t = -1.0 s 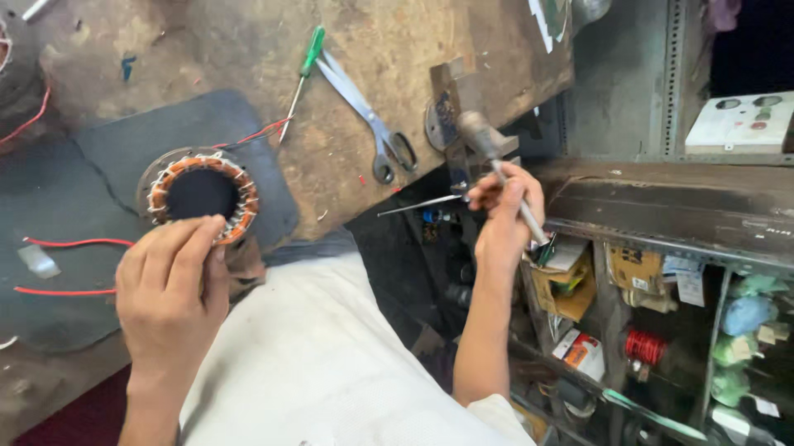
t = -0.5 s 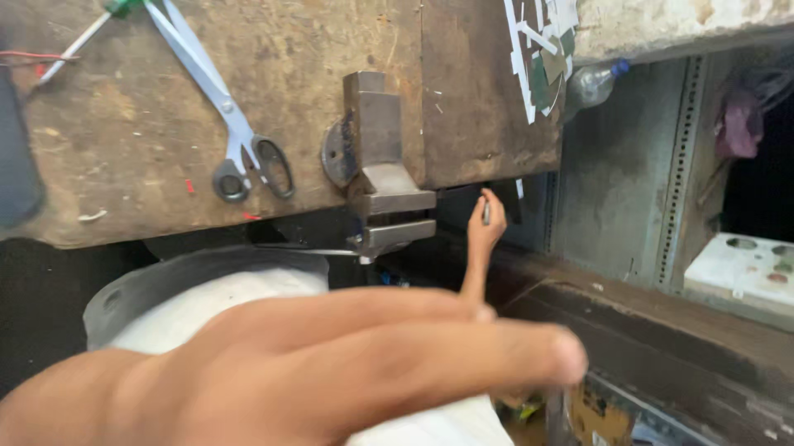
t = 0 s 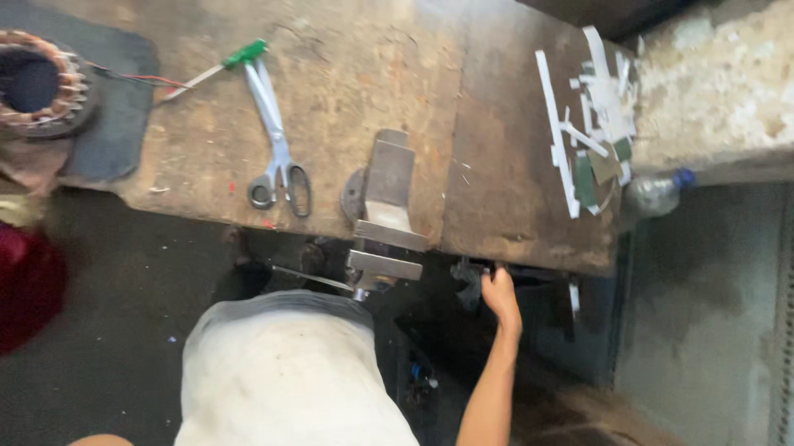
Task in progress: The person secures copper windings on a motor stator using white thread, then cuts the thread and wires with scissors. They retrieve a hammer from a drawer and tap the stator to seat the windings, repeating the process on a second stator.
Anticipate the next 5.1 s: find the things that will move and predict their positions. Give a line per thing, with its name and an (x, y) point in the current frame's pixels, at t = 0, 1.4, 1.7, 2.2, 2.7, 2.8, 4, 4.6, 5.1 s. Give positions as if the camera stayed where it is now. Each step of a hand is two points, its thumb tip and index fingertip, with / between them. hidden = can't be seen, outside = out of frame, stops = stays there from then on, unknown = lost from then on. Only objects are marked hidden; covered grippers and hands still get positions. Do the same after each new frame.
copper-wound motor stator: (35, 84) (35, 84) (35, 84) (35, 84) (35, 84) (35, 84) (18, 93) (48, 123) (35, 121)
small hammer: (490, 269) (496, 270) (508, 267) hidden hidden hidden hidden hidden hidden
dark metal drawer: (521, 273) (507, 287) (507, 282) (507, 282) (507, 282) (507, 282) hidden hidden hidden
left hand: (268, 423)/(304, 432) (380, 422)/(385, 404) (324, 405)/(323, 384) (353, 320)/(340, 318) (202, 273)/(193, 268) (147, 233)/(144, 225) (49, 131)/(17, 78) (53, 154)/(46, 116) (41, 154)/(59, 113)
right hand: (484, 262)/(489, 250) (493, 280)/(488, 270) (515, 270)/(513, 255) (571, 242)/(570, 223) (413, 167)/(405, 156) (334, 138)/(315, 124) (135, 226)/(121, 182) (79, 207)/(68, 175) (67, 204)/(58, 181)

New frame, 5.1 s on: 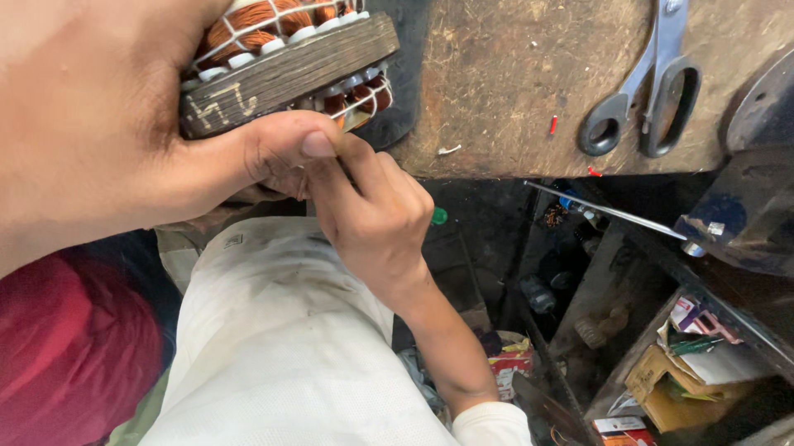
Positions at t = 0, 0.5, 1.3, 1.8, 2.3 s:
copper-wound motor stator: (293, 69) (311, 88) (306, 75) (321, 74) (320, 78)
left hand: (324, 140)/(301, 22) (327, 162)/(295, 37) (330, 146)/(309, 62) (339, 132)/(319, 70) (337, 146)/(319, 78)
right hand: (319, 163)/(308, 140) (323, 178)/(319, 165) (330, 165)/(319, 133) (353, 175)/(362, 133) (344, 157)/(350, 146)

